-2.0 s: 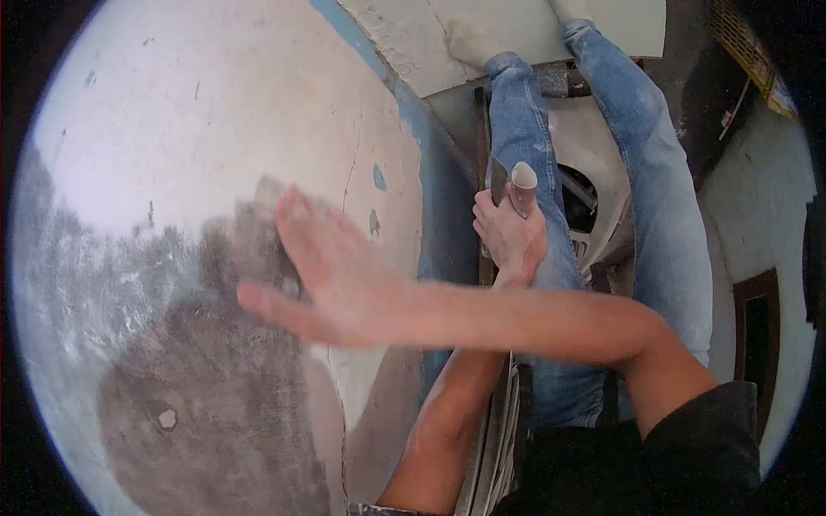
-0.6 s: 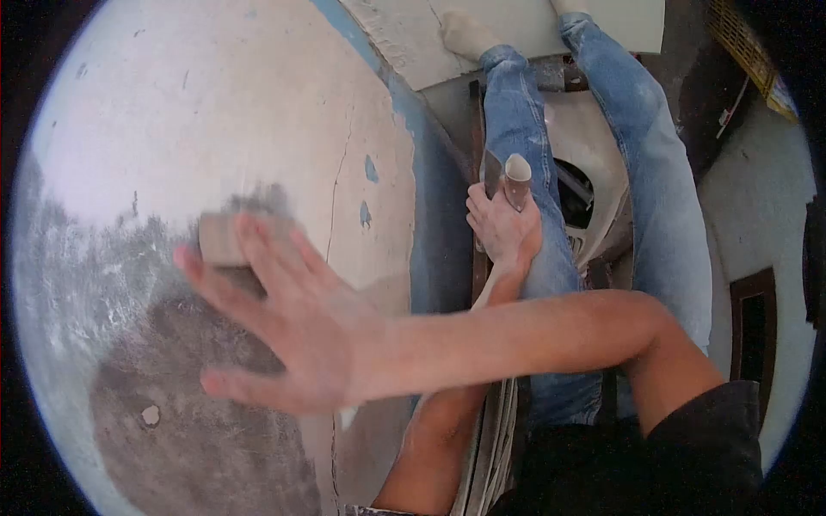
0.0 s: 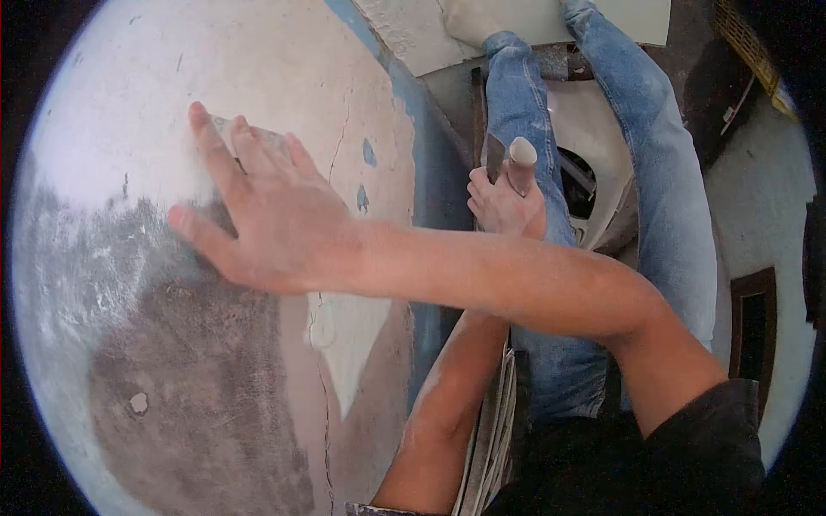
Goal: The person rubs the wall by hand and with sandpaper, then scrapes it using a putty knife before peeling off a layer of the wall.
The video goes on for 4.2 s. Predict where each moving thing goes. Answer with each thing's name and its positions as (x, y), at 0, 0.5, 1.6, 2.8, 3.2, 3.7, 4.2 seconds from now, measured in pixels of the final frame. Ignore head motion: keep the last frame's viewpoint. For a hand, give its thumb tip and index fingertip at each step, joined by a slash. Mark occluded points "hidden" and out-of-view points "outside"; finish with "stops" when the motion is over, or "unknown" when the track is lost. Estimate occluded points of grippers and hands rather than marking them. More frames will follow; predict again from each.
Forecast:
small folded piece of sandpaper: (248, 139) (234, 177) (286, 168) (325, 172) (343, 176) (336, 278) (358, 305)
left hand: (526, 175)/(509, 169) (527, 174)/(512, 169) (526, 174)/(510, 169) (532, 176)/(515, 171) (534, 174)/(519, 172) (543, 173)/(527, 168) (541, 173)/(522, 168)
right hand: (177, 223)/(201, 105) (208, 276)/(243, 169) (263, 239)/(300, 170) (334, 183)/(338, 163) (348, 191)/(344, 172) (391, 314)/(364, 289) (360, 373)/(356, 334)

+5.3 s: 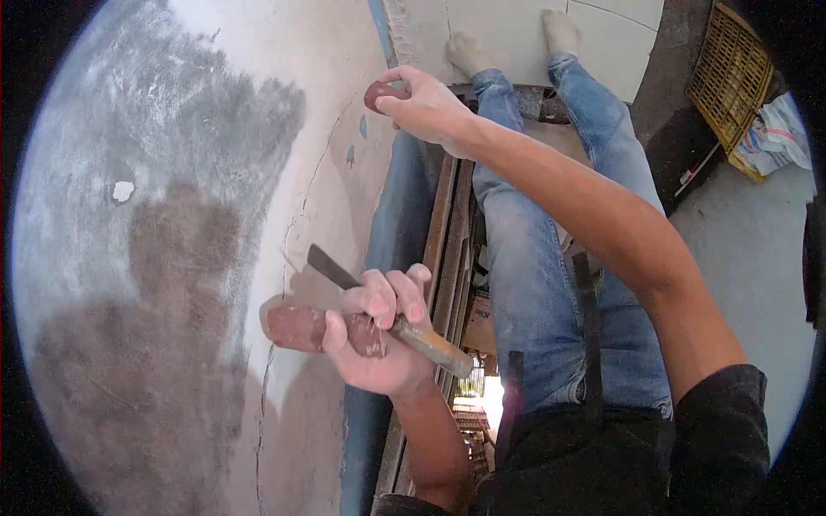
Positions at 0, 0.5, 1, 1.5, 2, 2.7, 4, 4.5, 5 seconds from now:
small folded piece of sandpaper: (385, 95) (347, 109) (336, 122) (330, 136) (331, 128) (319, 151) (325, 148) (314, 193) (288, 250)
putty knife and rolled sandpaper bunch: (355, 322) (338, 453) (338, 454) (456, 431) (465, 426) (375, 318) (377, 293) (363, 350) outside
left hand: (322, 319)/(375, 312) outside outside outside outside (388, 298)/(405, 288) (396, 271)/(406, 284) (385, 335)/(405, 328) outside/(312, 474)
right hand: (385, 102)/(383, 85) (351, 121)/(345, 96) (337, 148)/(325, 114) (335, 163)/(324, 124) (329, 170)/(326, 121) (320, 192)/(319, 137) (324, 197)/(317, 145) (307, 223)/(296, 187) (290, 297)/(276, 243)

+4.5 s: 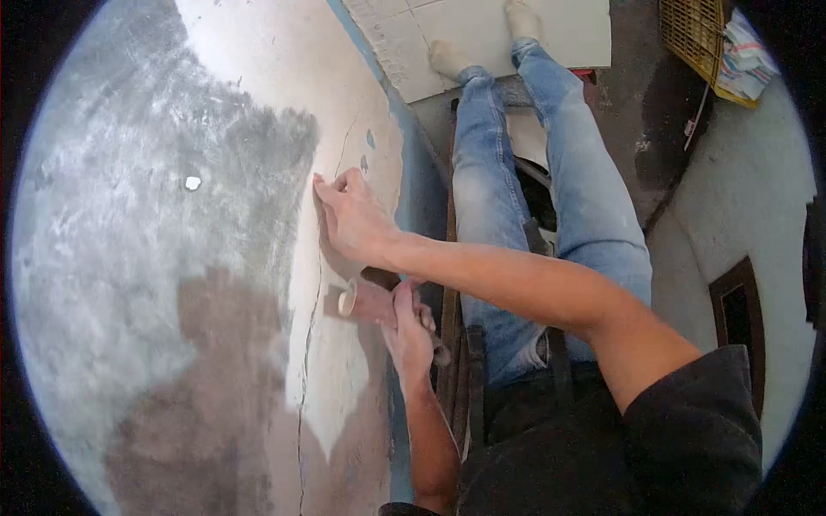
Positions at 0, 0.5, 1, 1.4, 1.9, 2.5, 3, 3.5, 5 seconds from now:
small folded piece of sandpaper: (330, 184) (316, 226) (310, 263) (304, 181) (304, 242) (306, 273) (308, 284) (308, 301) (308, 291)
putty knife and rolled sandpaper bunch: (385, 303) (334, 463) outside (300, 493) (307, 472) (311, 461) (305, 468) (301, 469) (298, 463)
left hand: (400, 285)/(418, 282) (325, 456)/(341, 414) (288, 514)/(276, 464) (287, 486)/(284, 438) (307, 468)/(314, 418) (310, 453)/(315, 404) (301, 468)/(308, 418) (301, 468)/(300, 421) (289, 460)/(301, 420)
right hand: (328, 207)/(317, 184) (320, 263)/(306, 224) (317, 311)/(298, 261) (312, 211)/(300, 183) (309, 282)/(294, 237) (317, 316)/(296, 268) (321, 338)/(296, 280) (331, 353)/(302, 298) (329, 336)/(301, 288)

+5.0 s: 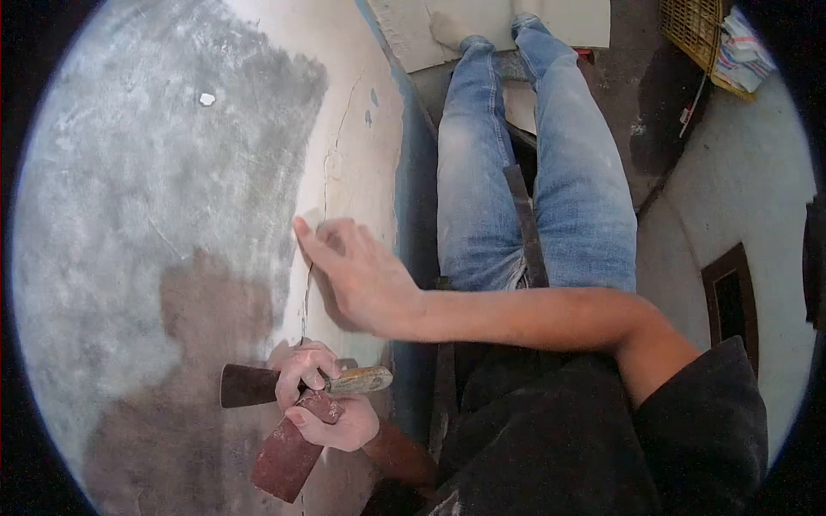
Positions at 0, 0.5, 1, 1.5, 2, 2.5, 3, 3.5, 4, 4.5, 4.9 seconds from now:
small folded piece of sandpaper: (314, 223) (316, 211) (318, 200) (312, 239) (313, 225) (319, 203) (319, 197) (321, 243) (393, 236) (420, 218) (435, 202)
putty knife and rolled sandpaper bunch: (297, 415) (300, 415) (294, 414) (293, 412) (293, 414) (294, 420) (298, 411) (327, 320) (355, 264) (379, 254) (401, 242)
left hand: (287, 412)/(302, 362) (294, 412)/(304, 360) (286, 412)/(300, 355) (285, 407)/(303, 359) (284, 408)/(301, 358) (284, 415)/(303, 363) (297, 403)/(296, 347) (332, 285)/(346, 266) (366, 233)/(380, 221) (394, 214)/(412, 213) (424, 207)/(440, 216)
right hand: (334, 275)/(307, 218) (323, 263)/(302, 215) (326, 259)/(306, 203) (327, 293)/(306, 234) (323, 283)/(307, 221) (327, 268)/(314, 206) (329, 253)/(313, 194) (375, 272)/(340, 233) (635, 176)/(631, 168) (601, 187)/(605, 177) (540, 190)/(506, 108)

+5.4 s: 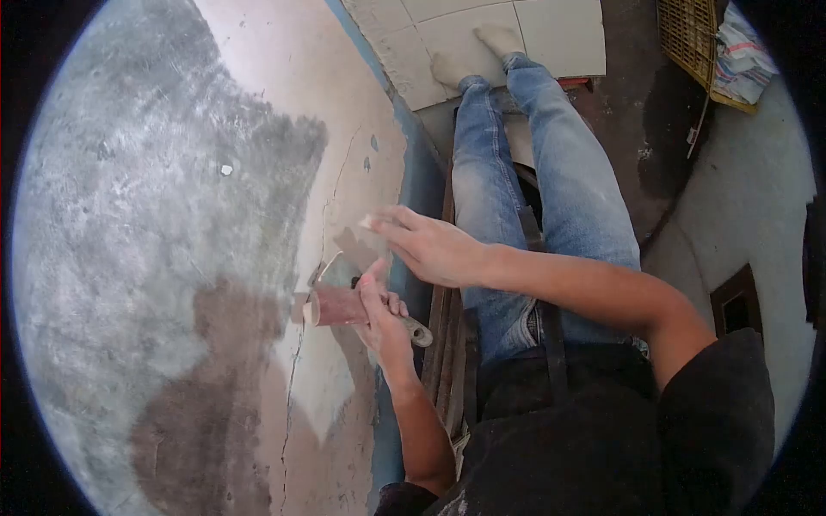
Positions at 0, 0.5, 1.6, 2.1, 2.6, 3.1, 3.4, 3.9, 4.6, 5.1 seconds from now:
small folded piece of sandpaper: (361, 235) (318, 202) (314, 179) (299, 129) (286, 127) (291, 115) (291, 102) (292, 120) (287, 121) (297, 118)
putty knife and rolled sandpaper bunch: (351, 303) (317, 341) (313, 344) (293, 360) (302, 311) (427, 171) (450, 137) (468, 138) stops
left hand: (365, 276)/(382, 266) (314, 321)/(331, 297) (315, 322)/(332, 297) (297, 341)/(315, 310) (317, 286)/(335, 270) (441, 181)/(417, 168) (455, 152)/(438, 132) (468, 152)/(458, 135) stops
right hand: (397, 249)/(371, 223) (319, 223)/(319, 199) (320, 201)/(321, 171) (296, 150)/(299, 129) (295, 156)/(288, 133) (272, 129)/(299, 94) (257, 119)/(289, 82) (255, 156)/(277, 104) (251, 160)/(268, 104) (274, 141)/(298, 106)

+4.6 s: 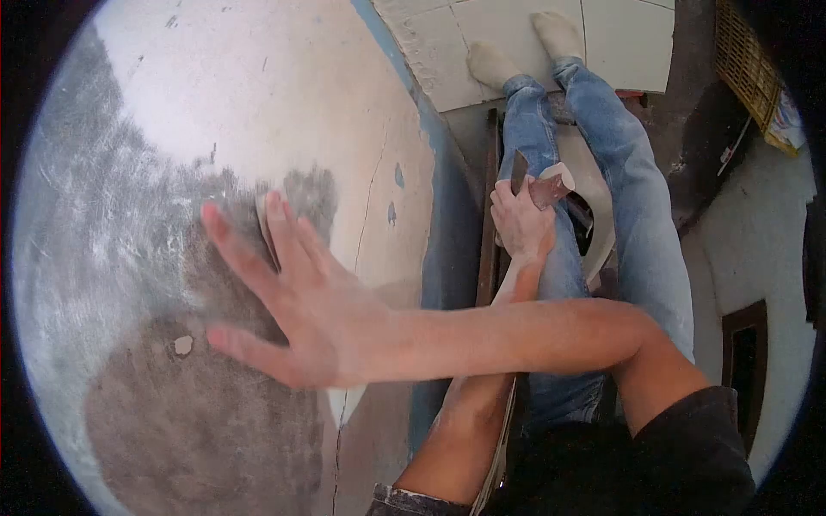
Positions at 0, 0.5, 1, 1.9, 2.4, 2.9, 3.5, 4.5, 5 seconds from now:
small folded piece of sandpaper: (267, 226) (287, 190) (286, 160) (287, 192) (283, 123) (286, 216) (322, 145) (291, 190) (284, 162)
right hand: (221, 325)/(224, 191) (252, 254)/(287, 159) (246, 244)/(292, 151) (246, 276)/(280, 157) (203, 219)/(245, 92) (239, 338)/(241, 192) (227, 206)/(280, 112) (188, 266)/(231, 140) (193, 275)/(221, 140)

